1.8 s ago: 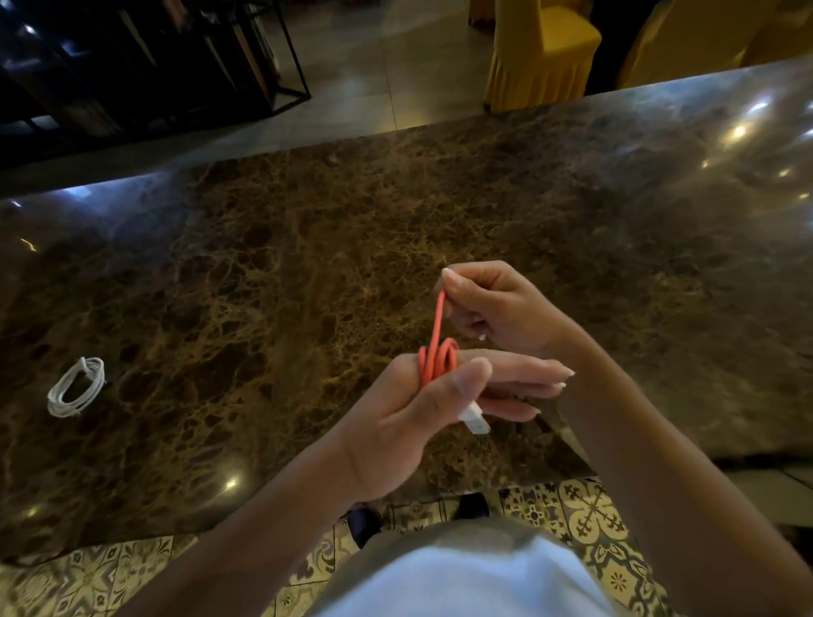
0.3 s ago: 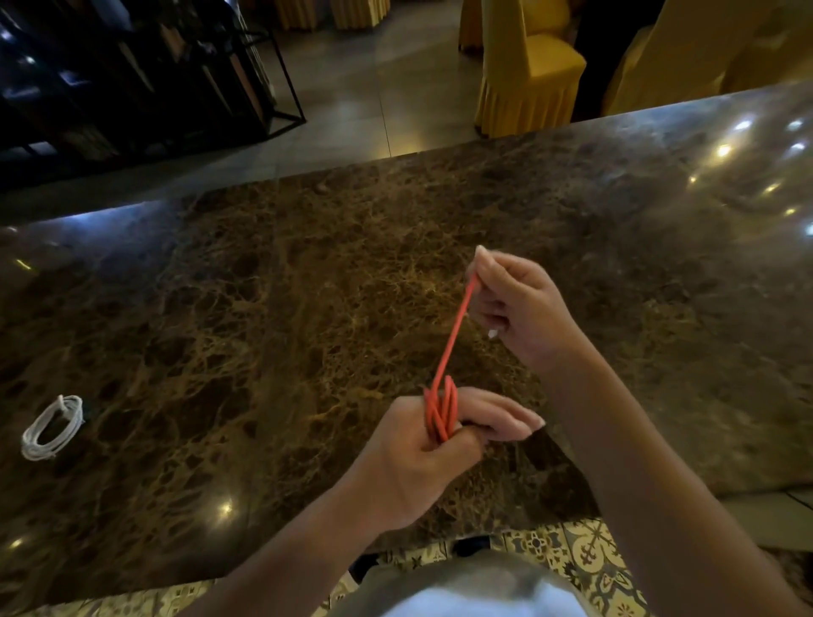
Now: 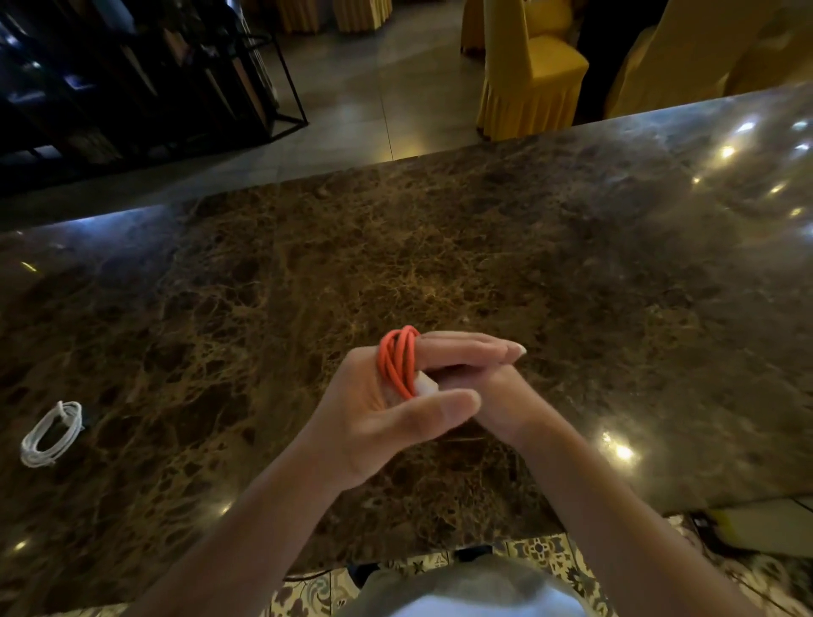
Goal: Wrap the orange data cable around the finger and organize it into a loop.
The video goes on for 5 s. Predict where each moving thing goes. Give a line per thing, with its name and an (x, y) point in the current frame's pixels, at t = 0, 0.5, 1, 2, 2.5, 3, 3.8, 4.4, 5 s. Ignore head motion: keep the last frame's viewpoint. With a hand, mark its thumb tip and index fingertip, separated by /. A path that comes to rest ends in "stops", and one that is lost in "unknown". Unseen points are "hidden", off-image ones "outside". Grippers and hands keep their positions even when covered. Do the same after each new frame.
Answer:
orange data cable: (399, 359) (380, 332) (364, 330) (389, 349) (407, 359) (420, 373) (389, 348) (379, 345) (356, 333)
left hand: (477, 381)/(496, 349) (368, 286)/(433, 283) (343, 285)/(391, 267) (374, 314)/(398, 281) unknown
right hand: (431, 369)/(431, 381) (410, 385)/(407, 426) (402, 404)/(388, 384) (417, 348)/(432, 323) (459, 336)/(432, 330) (446, 367)/(434, 388) (426, 354)/(424, 333) (416, 376)/(423, 354) (409, 395)/(400, 393)

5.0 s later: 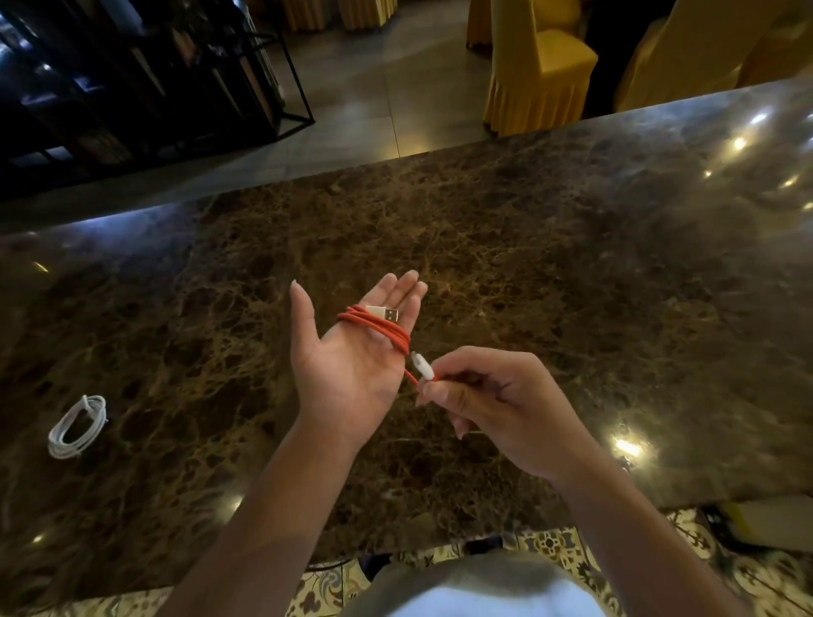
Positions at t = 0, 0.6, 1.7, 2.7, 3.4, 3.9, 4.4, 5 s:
orange data cable: (379, 327) (414, 350) (417, 367) (407, 356) (398, 359) (345, 348) (368, 345) (412, 356)
left hand: (313, 274)/(403, 285) (363, 281)/(442, 289) (366, 299)/(455, 320) (354, 305)/(441, 327) (390, 307)/(421, 347) (328, 283)/(384, 330) (336, 281)/(407, 307) (384, 302)/(439, 301)
right hand: (433, 387)/(423, 386) (459, 359)/(455, 349) (451, 372)/(453, 342) (417, 383)/(419, 366) (409, 386)/(422, 414) (364, 438)/(394, 471) (442, 351)/(468, 387) (440, 314)/(445, 301)

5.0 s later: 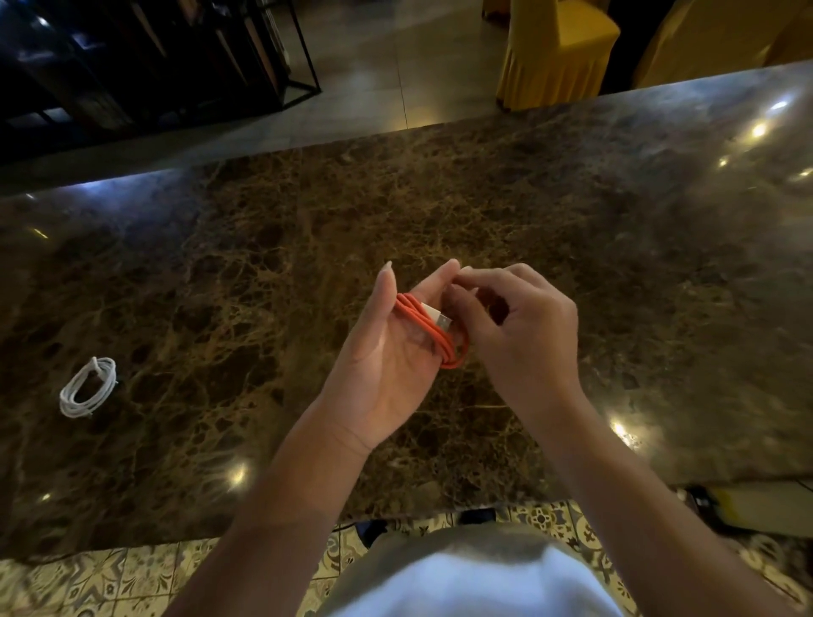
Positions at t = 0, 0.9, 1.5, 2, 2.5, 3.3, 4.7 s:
orange data cable: (428, 327) (438, 328) (453, 339) (445, 335) (450, 336) (446, 350) (411, 345)
left hand: (406, 268)/(456, 273) (447, 282)/(457, 296) (466, 304)/(479, 320) (442, 292)/(461, 310) (462, 310)/(481, 320) (461, 330)/(469, 326) (376, 299)/(424, 319)
right hand: (458, 286)/(462, 273) (432, 331)/(444, 330) (446, 341)/(440, 356) (435, 345)/(437, 359) (438, 351)/(435, 333) (421, 365)/(429, 381) (416, 376)/(440, 412)

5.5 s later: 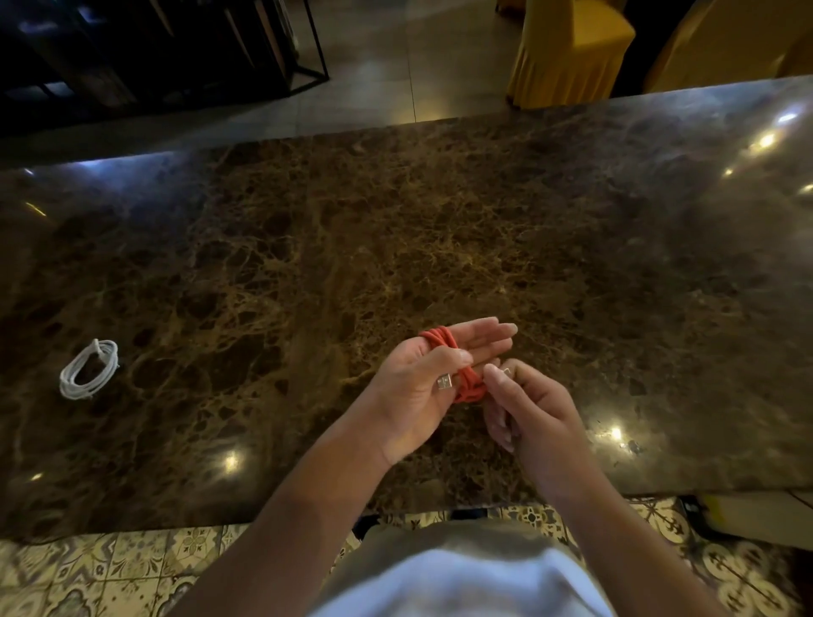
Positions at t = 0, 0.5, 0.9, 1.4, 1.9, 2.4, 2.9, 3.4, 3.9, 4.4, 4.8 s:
orange data cable: (456, 363) (428, 336) (420, 333) (444, 350) (443, 339) (445, 331) (419, 332) (404, 330) (395, 335) (418, 318) (417, 317)
left hand: (470, 354)/(493, 327) (463, 351)/(459, 297) (435, 322)/(445, 289) (467, 331)/(481, 313) (430, 297)/(465, 304) (471, 339)/(488, 314) (431, 324)/(451, 298) (427, 325)/(440, 306) (394, 301)/(412, 297) (410, 287)/(441, 287) (412, 285)/(434, 278)
right hand: (491, 370)/(494, 410) (456, 384)/(467, 418) (429, 393)/(452, 417) (462, 330)/(463, 357) (435, 352)/(434, 343) (456, 358)/(437, 358) (446, 355)/(441, 322) (424, 365)/(433, 384) (403, 391)/(417, 390) (445, 317)/(451, 344) (442, 315)/(439, 310)

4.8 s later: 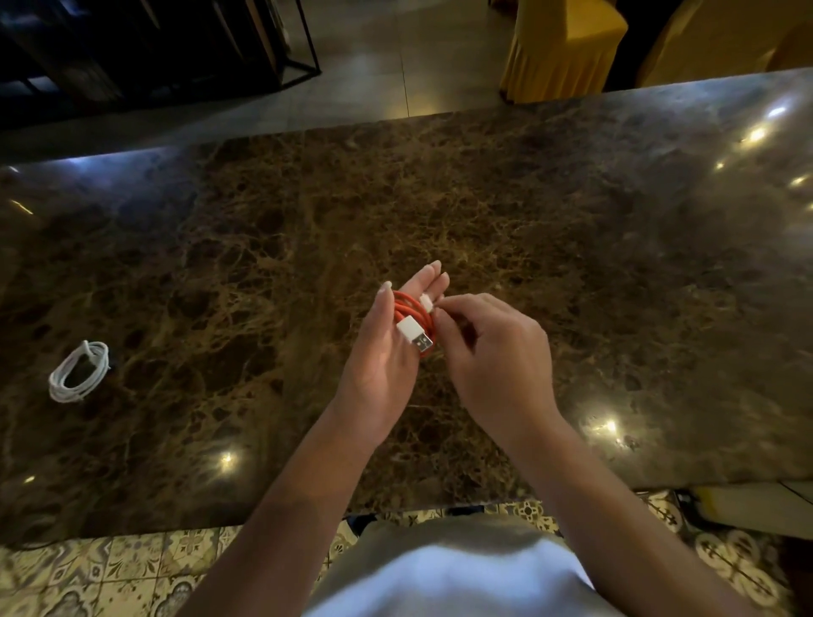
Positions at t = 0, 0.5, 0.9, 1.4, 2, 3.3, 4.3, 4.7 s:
orange data cable: (413, 315) (422, 331) (406, 322) (373, 356) (320, 400) (362, 379) (182, 381) (110, 400)
left hand: (408, 284)/(430, 276) (414, 303)/(462, 331) (428, 324)/(458, 313) (393, 372)/(397, 396) (322, 336)/(342, 438) (391, 345)/(365, 393) (144, 371)/(176, 367) (68, 391)/(85, 387)
right hand: (438, 313)/(435, 308) (415, 345)/(422, 348) (421, 360)/(416, 356) (405, 303)/(386, 324) (319, 370)/(343, 388) (361, 363)/(390, 387) (171, 353)/(206, 354) (85, 373)/(134, 369)

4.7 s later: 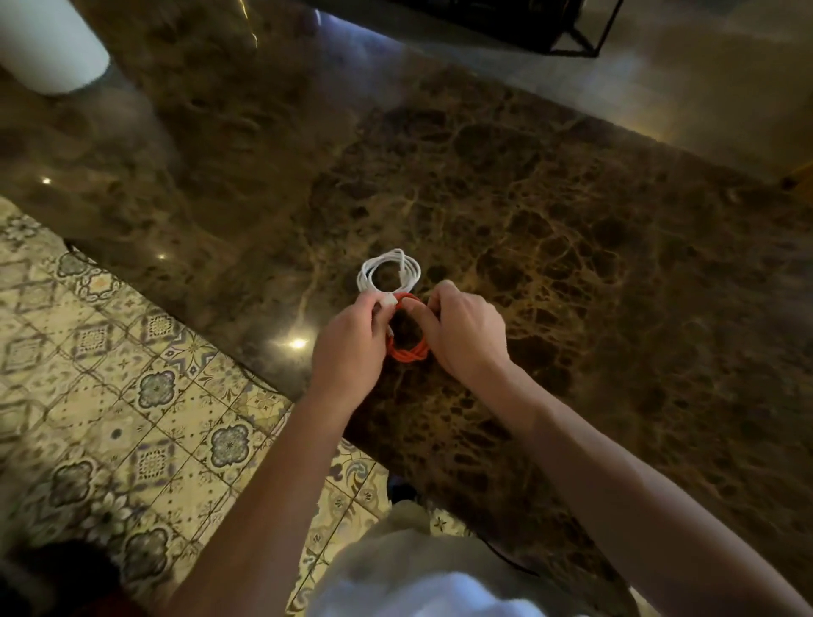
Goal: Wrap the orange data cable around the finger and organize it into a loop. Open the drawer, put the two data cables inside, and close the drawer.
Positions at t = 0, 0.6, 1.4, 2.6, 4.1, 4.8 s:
left hand: (387, 300)/(390, 299) (351, 315)/(364, 313) (343, 315)/(354, 304) outside/(661, 610) outside outside
right hand: (407, 292)/(435, 311) (406, 294)/(432, 303) (431, 298)/(455, 282) outside outside outside

